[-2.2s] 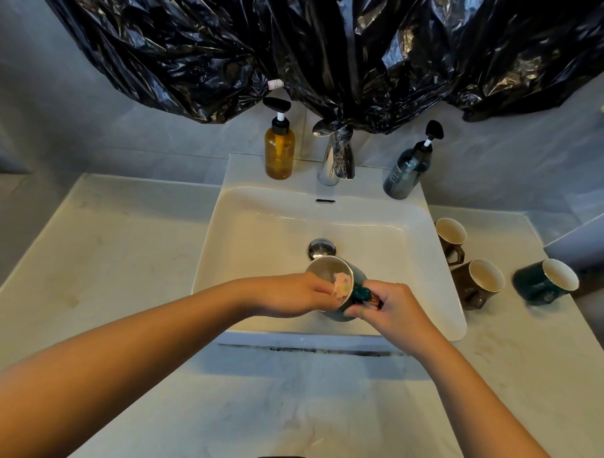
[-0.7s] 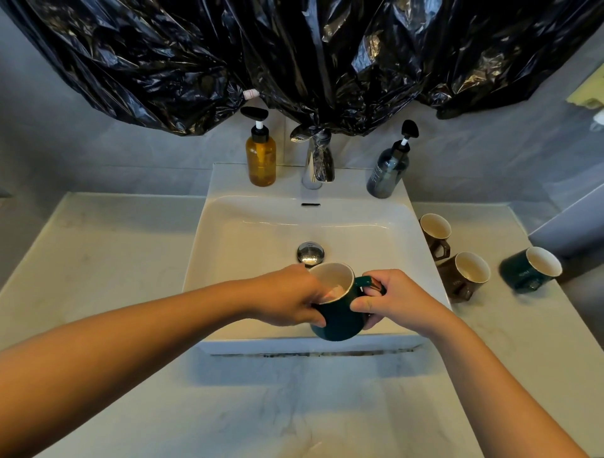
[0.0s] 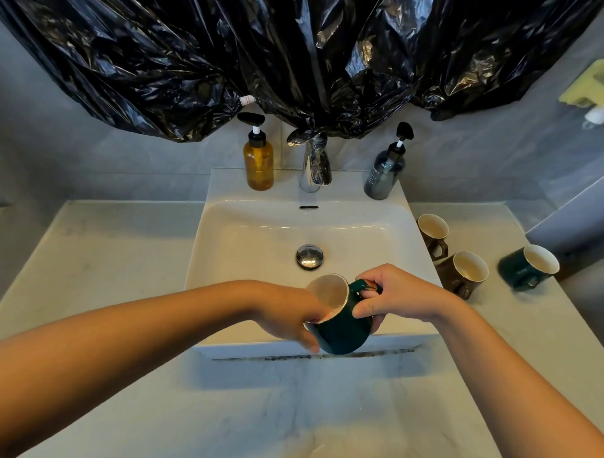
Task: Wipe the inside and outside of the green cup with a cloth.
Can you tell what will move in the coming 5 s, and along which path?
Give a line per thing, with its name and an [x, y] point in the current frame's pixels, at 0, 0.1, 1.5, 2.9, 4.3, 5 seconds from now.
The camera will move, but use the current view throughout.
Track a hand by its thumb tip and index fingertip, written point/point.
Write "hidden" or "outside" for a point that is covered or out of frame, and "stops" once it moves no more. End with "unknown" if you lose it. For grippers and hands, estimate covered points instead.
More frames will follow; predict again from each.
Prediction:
dark green mug: [338, 314] [340, 304] [341, 299] [305, 245] [306, 253] [305, 255]
pink patterned cloth: hidden hidden [338, 291] [310, 250] [310, 266] [310, 267]
left hand: [322, 342]/[319, 334] [329, 332]/[332, 317] [338, 318]/[336, 306] [315, 262]/[315, 249] [293, 282]/[308, 269] [305, 278]/[312, 267]
right hand: [350, 311]/[357, 306] [353, 302]/[358, 296] [337, 279]/[330, 265] [315, 240]/[314, 226] [313, 248]/[310, 234] [311, 253]/[305, 236]

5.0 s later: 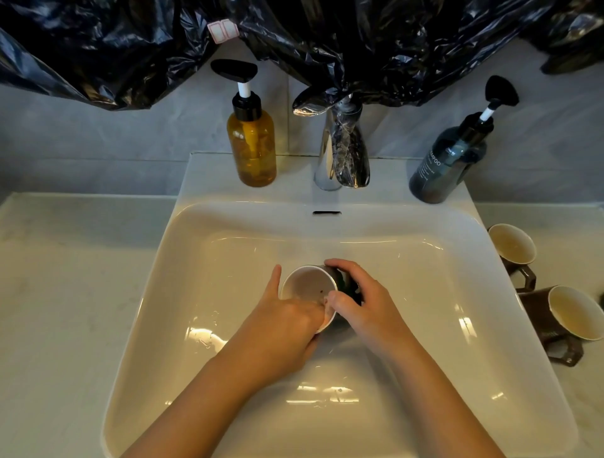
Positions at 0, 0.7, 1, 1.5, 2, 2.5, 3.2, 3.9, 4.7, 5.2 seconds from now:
dark green mug: [320, 296] [325, 296] [326, 301] [320, 294] [300, 299] [313, 295] [323, 314] [329, 297] [327, 278] [326, 273]
pink patterned cloth: [326, 308] [330, 308] [330, 313] [321, 295] [310, 267] [295, 222] [331, 289] [327, 285] [316, 288] [302, 271]
left hand: [318, 327]/[330, 306] [343, 351]/[325, 326] [307, 334]/[336, 317] [307, 317]/[318, 314] [320, 309]/[314, 292] [298, 229]/[305, 232] [325, 289]/[332, 263] [312, 288]/[318, 273] [301, 296]/[306, 274] [294, 281]/[294, 252]
right hand: [329, 295]/[321, 263] [339, 292]/[323, 263] [339, 291]/[320, 268] [327, 271]/[321, 256] [319, 288]/[320, 305] [346, 268]/[347, 293] [340, 270]/[326, 285] [345, 267]/[345, 284] [360, 261]/[360, 280] [361, 261]/[360, 282]

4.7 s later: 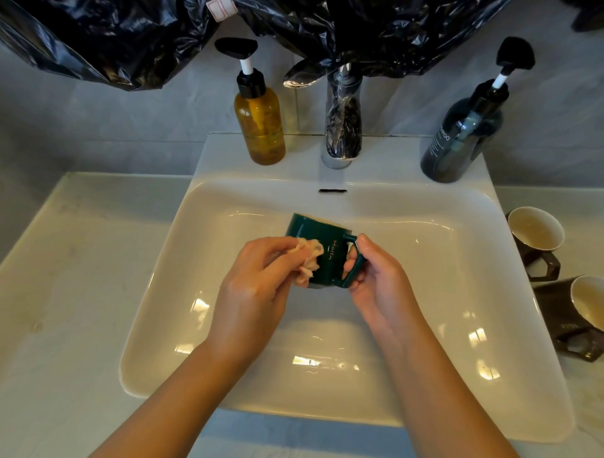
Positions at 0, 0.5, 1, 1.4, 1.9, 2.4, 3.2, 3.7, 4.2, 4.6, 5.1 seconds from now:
dark green mug: [321, 250] [319, 245] [324, 238] [311, 242] [329, 252] [325, 258] [320, 269] [311, 257] [319, 234] [312, 243] [296, 261]
pink patterned cloth: [308, 259] [294, 241] [285, 235] [277, 225] [301, 231] [289, 234] [270, 269] [266, 262] [273, 215] [276, 213] [271, 222]
left hand: [293, 265]/[299, 245] [287, 250]/[287, 223] [280, 241]/[288, 226] [279, 222]/[283, 205] [295, 232]/[301, 211] [281, 228]/[283, 209] [278, 233]/[305, 256] [287, 232]/[297, 233] [291, 228]/[293, 196] [284, 237]/[296, 202] [262, 234]/[285, 211]
right hand: [356, 236]/[351, 253] [355, 236]/[350, 255] [364, 234]/[358, 256] [346, 243]/[340, 267] [361, 234]/[366, 266] [359, 236]/[364, 270] [360, 235]/[361, 269] [341, 236]/[345, 251] [333, 246]/[338, 213] [326, 253]/[336, 214] [316, 272]/[323, 224]

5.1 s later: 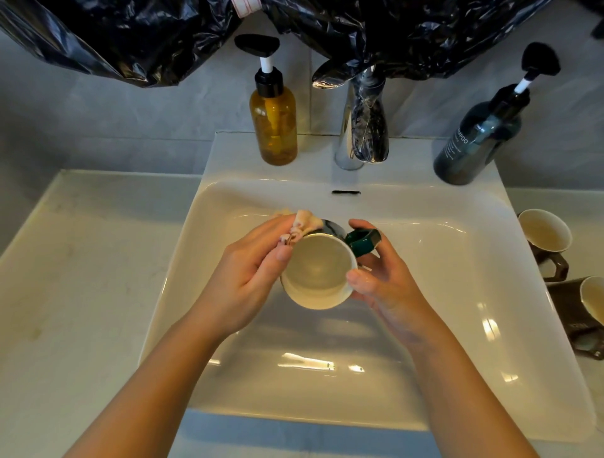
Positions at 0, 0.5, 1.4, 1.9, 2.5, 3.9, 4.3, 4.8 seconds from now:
dark green mug: [320, 265] [316, 278] [326, 249] [327, 258] [316, 269] [310, 277] [304, 286] [304, 292]
pink patterned cloth: [300, 227] [300, 234] [277, 231] [296, 225] [295, 236] [308, 221] [306, 227] [308, 237]
left hand: [294, 240]/[312, 215] [304, 248]/[318, 221] [299, 238]/[303, 220] [302, 244]/[311, 206] [314, 231]/[328, 218] [317, 218]/[325, 206] [307, 214]/[317, 230] [330, 247]/[323, 257]
right hand: [344, 277]/[345, 227] [342, 283]/[339, 234] [338, 264]/[335, 223] [343, 266]/[337, 226] [335, 277]/[335, 229] [328, 285]/[329, 234] [314, 302]/[317, 243] [312, 302]/[317, 243]

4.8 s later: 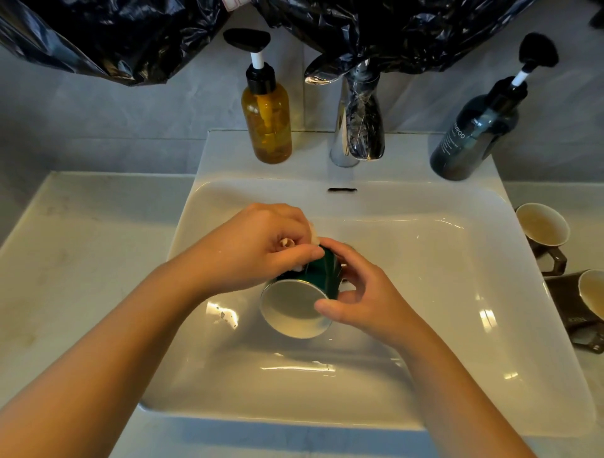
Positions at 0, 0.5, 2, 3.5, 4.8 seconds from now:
dark green mug: [301, 293] [307, 276] [319, 351] [316, 284] [304, 266]
pink patterned cloth: [304, 237] [252, 237] [238, 375] [240, 230] [266, 320]
left hand: [326, 247]/[320, 257] [245, 200]/[262, 225] [299, 300]/[296, 331] [232, 223]/[247, 199] [263, 305]/[279, 305]
right hand: [309, 303]/[314, 243] [326, 289]/[323, 233] [369, 337]/[362, 335] [359, 322]/[330, 340] [353, 312]/[332, 318]

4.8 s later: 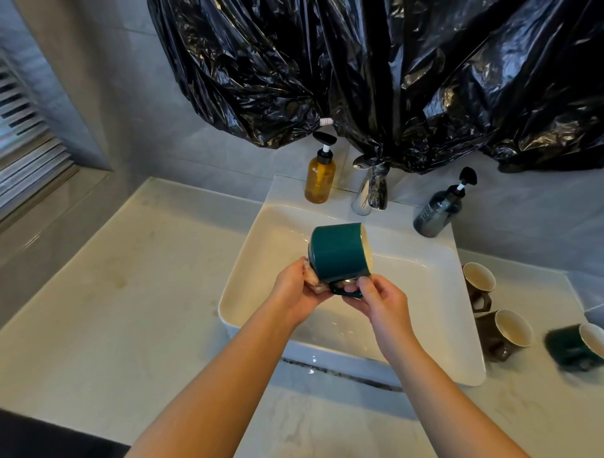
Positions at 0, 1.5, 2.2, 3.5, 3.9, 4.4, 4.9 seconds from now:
dark green mug: [340, 252] [353, 256] [350, 272] [275, 261] [218, 257] [141, 255] [145, 263]
pink patterned cloth: [313, 278] [319, 245] [323, 248] [243, 294] [184, 287] [106, 311] [101, 328]
left hand: [312, 270]/[323, 269] [324, 262]/[328, 250] [317, 246]/[322, 233] [238, 255]/[258, 271] [195, 259]/[215, 263] [116, 293]/[129, 309] [103, 360]/[110, 333]
right hand: [361, 279]/[349, 281] [360, 280]/[342, 278] [360, 293]/[350, 302] [308, 284]/[299, 283] [259, 276]/[252, 279] [173, 271]/[175, 282] [171, 278]/[173, 287]

